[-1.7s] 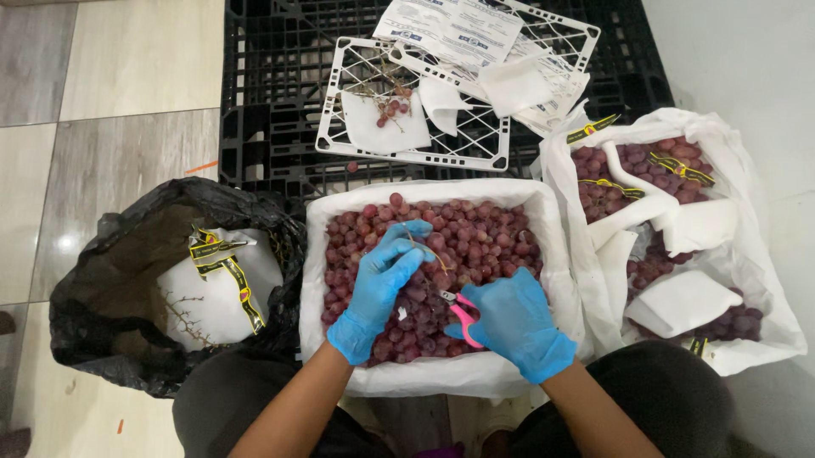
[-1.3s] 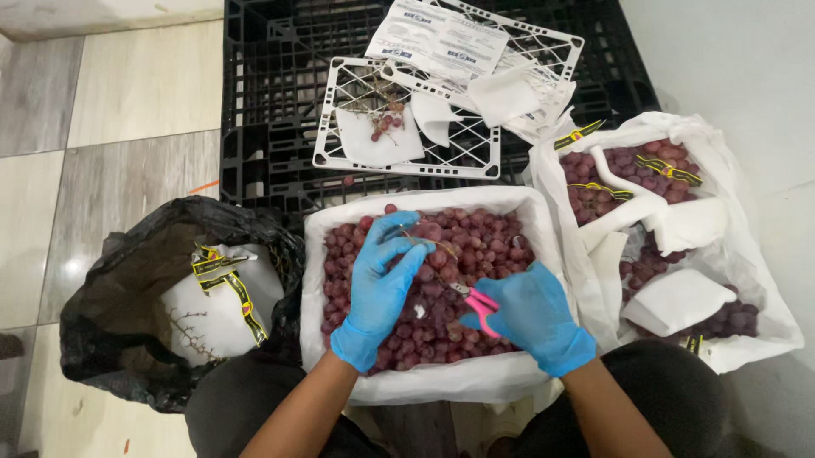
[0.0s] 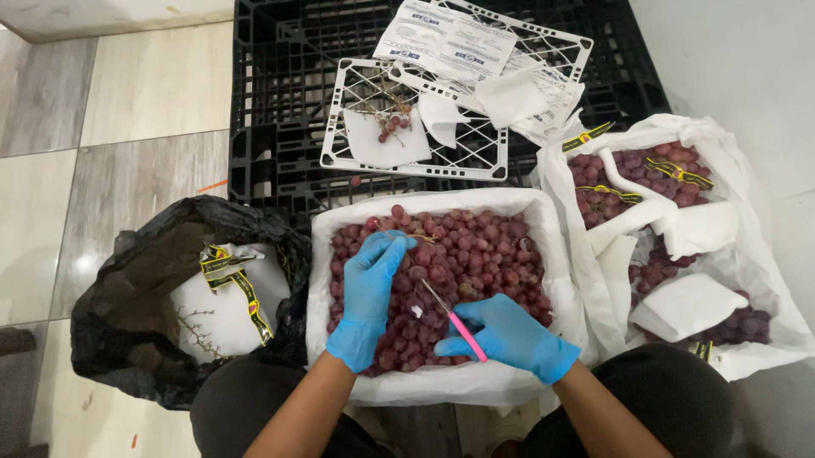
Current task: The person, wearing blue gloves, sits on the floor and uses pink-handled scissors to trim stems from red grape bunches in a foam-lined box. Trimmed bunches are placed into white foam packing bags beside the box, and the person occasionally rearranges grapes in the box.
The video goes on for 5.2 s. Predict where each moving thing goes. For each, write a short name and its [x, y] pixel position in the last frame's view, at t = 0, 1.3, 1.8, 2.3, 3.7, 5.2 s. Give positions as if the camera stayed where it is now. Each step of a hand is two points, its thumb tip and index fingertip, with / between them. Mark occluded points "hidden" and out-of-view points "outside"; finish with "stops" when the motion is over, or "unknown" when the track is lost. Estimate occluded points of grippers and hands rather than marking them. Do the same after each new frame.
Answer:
pink-handled scissors: [455, 319] [454, 316] [450, 316] [458, 314] [461, 306] [493, 309]
red grape bunch on stem: [424, 258] [434, 268] [437, 267] [431, 259] [434, 259] [459, 266]
left hand: [401, 247]/[410, 244] [422, 258]/[432, 256] [421, 257]/[431, 251] [413, 252]/[423, 247] [427, 269]/[431, 243] [452, 268]/[450, 261]
right hand: [442, 352]/[471, 345] [437, 342]/[471, 320] [435, 343]/[463, 323] [445, 340]/[465, 348] [443, 328]/[480, 316] [489, 334]/[515, 320]

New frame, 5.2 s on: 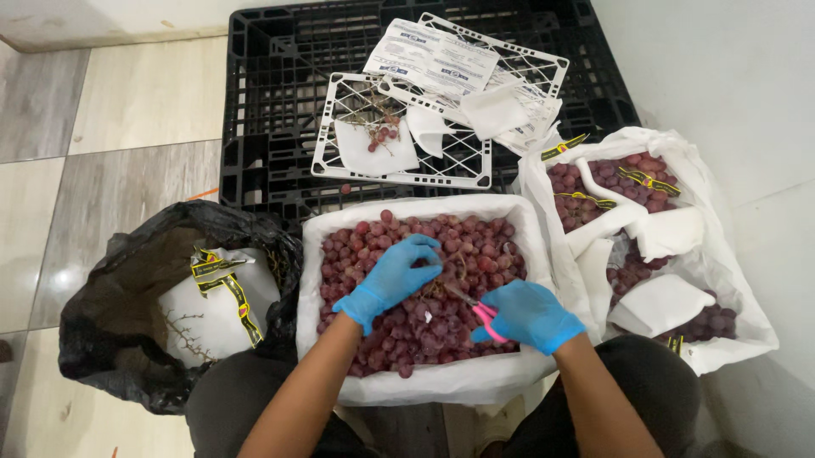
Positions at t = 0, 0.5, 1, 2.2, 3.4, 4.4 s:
pink-handled scissors: [479, 310] [471, 319] [458, 306] [457, 310] [453, 314] [440, 314]
red grape bunch on stem: [446, 270] [422, 258] [407, 249] [410, 258] [402, 258] [405, 254]
left hand: [439, 271]/[437, 265] [408, 256]/[405, 256] [396, 249]/[392, 252] [398, 260]/[400, 260] [392, 255]/[394, 255] [390, 251]/[392, 253]
right hand: [475, 335]/[500, 321] [465, 353]/[481, 343] [443, 332]/[460, 334] [445, 338]/[475, 314] [442, 346]/[461, 321] [425, 339]/[458, 324]

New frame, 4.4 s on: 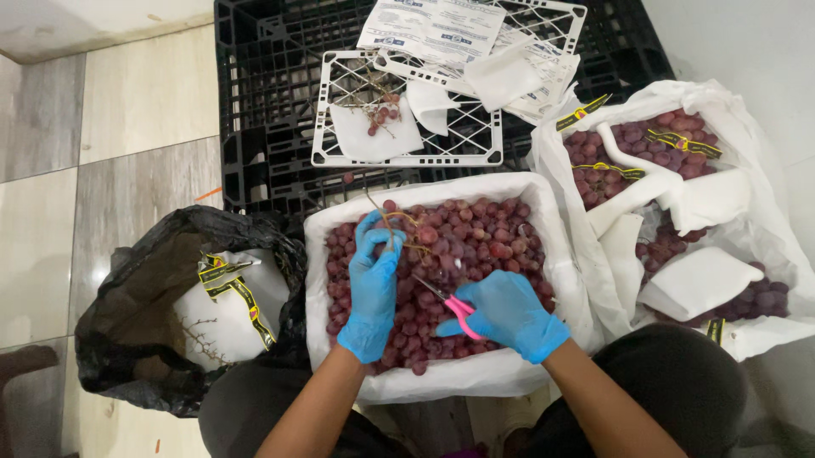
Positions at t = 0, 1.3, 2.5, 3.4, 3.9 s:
pink-handled scissors: [455, 305] [467, 299] [468, 304] [444, 327] [447, 328]
left hand: [398, 242]/[400, 244] [397, 240]/[398, 240] [392, 233]/[394, 225] [397, 226]/[398, 222] [395, 224]/[395, 219]
right hand: [439, 332]/[474, 314] [454, 331]/[491, 316] [456, 331]/[495, 316] [429, 348]/[470, 350] [436, 353]/[467, 348]

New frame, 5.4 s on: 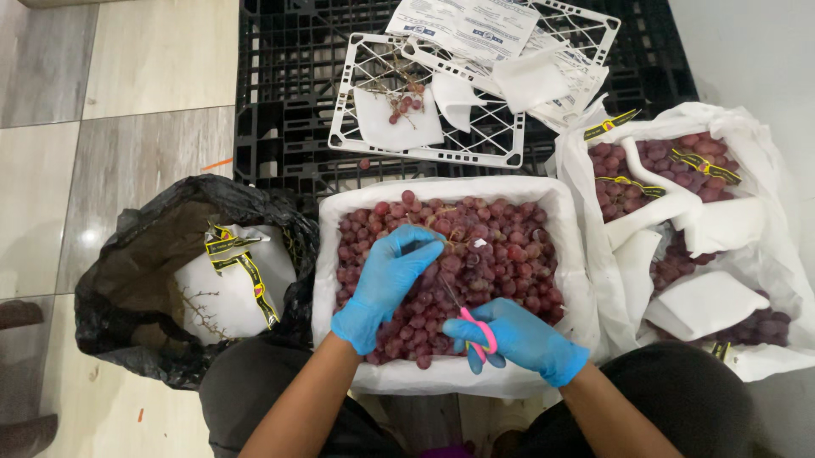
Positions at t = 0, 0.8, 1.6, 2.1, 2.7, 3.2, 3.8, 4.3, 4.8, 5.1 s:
pink-handled scissors: [467, 317] [454, 307] [450, 303] [466, 305] [481, 296] [485, 296] [476, 283] [478, 281] [475, 286] [462, 283]
red grape bunch on stem: [447, 248] [448, 245] [444, 240] [450, 241] [456, 237] [455, 239] [452, 234] stops
left hand: [437, 249]/[440, 243] [433, 252]/[434, 252] [424, 240]/[427, 236] [438, 247]/[438, 246] [436, 239]/[440, 240] [443, 241]/[446, 242] [440, 233]/[443, 233] [436, 228]/[440, 228] [443, 237]/[444, 242] [444, 240]/[445, 239]
right hand: [450, 326]/[466, 356] [432, 322]/[464, 335] [431, 324]/[465, 325] [444, 323]/[482, 333] [457, 315]/[497, 315] [466, 319]/[504, 306] [459, 307]/[484, 303] [460, 305]/[497, 304] [462, 317]/[493, 290] [450, 311]/[473, 278]

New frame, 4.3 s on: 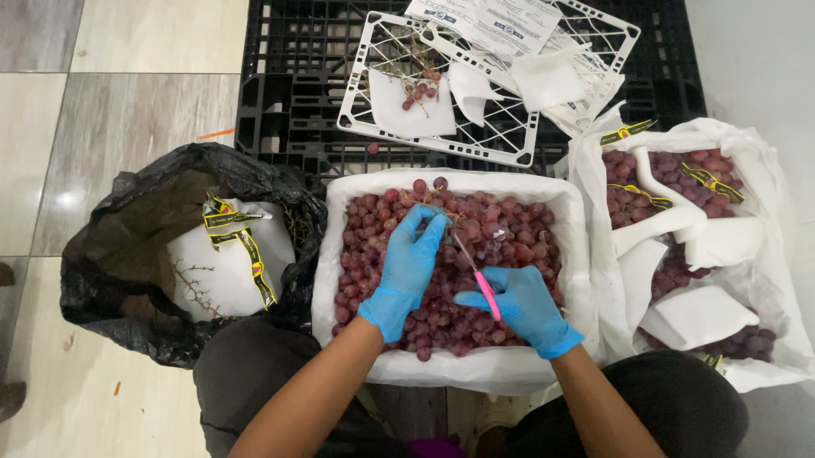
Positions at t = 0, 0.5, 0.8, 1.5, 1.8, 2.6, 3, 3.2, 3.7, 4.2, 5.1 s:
pink-handled scissors: [480, 277] [477, 283] [464, 278] [476, 279] [468, 279] [467, 272] [468, 277] [470, 278] [463, 277] [463, 289] [500, 316]
red grape bunch on stem: [457, 224] [464, 225] [470, 226] [470, 229] [474, 226] [482, 227] [481, 225] [482, 225] [486, 224] [488, 225] [461, 228]
left hand: [442, 221]/[447, 221] [448, 230]/[449, 235] [449, 234]/[450, 233] [431, 223]/[437, 227] [433, 227]/[440, 228] [435, 233]/[440, 235] [425, 228]/[430, 234] [427, 229]/[435, 234] [431, 234]/[439, 238] [428, 225]/[436, 228] [423, 233]/[425, 233]
right hand: [460, 299]/[497, 301] [462, 312]/[494, 288] [450, 305]/[475, 274] [455, 304]/[496, 292] [449, 299]/[479, 295] [451, 277]/[455, 301] [451, 301]/[486, 292] [450, 305]/[488, 288] [445, 302]/[478, 283] [449, 320]/[479, 302] [485, 344]/[515, 349]

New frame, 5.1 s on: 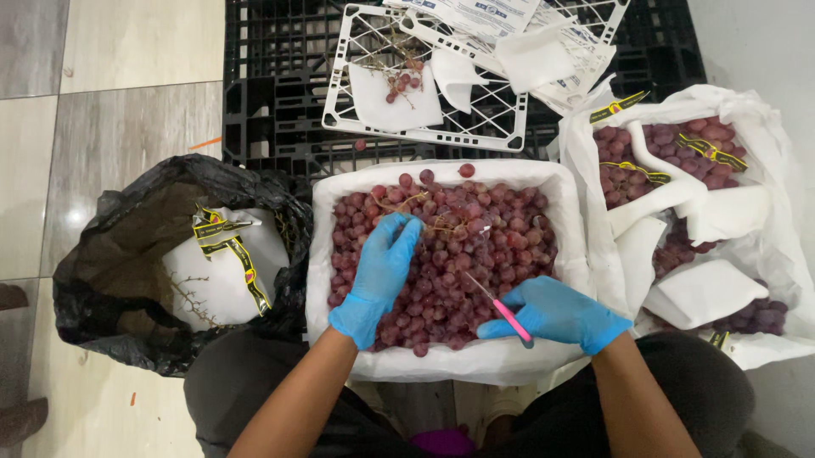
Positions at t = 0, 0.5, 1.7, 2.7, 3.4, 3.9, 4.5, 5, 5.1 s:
pink-handled scissors: [498, 305] [486, 297] [525, 239] [475, 167] [487, 168] [504, 197] [593, 279] [625, 248] [623, 245]
red grape bunch on stem: [441, 223] [448, 214] [448, 214] [457, 185] [461, 184] [479, 200] [550, 236] [563, 244] [571, 246]
single loose red grape: [360, 145] [360, 145] [360, 145] [360, 145] [375, 143] [384, 141] hidden hidden hidden
left hand: [416, 227]/[419, 226] [423, 265]/[430, 248] [417, 254]/[414, 248] [433, 349]/[435, 341] [374, 139]/[364, 134] [391, 136]/[386, 136] [441, 230]/[432, 197] [455, 184]/[451, 177] [461, 183]/[460, 178]
right hand: [484, 335]/[516, 337] [468, 323]/[506, 326] [500, 256]/[535, 250] [464, 171]/[465, 150] [469, 189]/[481, 172] [494, 221]/[498, 212] [570, 288]/[579, 269] [596, 263]/[602, 239] [596, 258]/[604, 237]

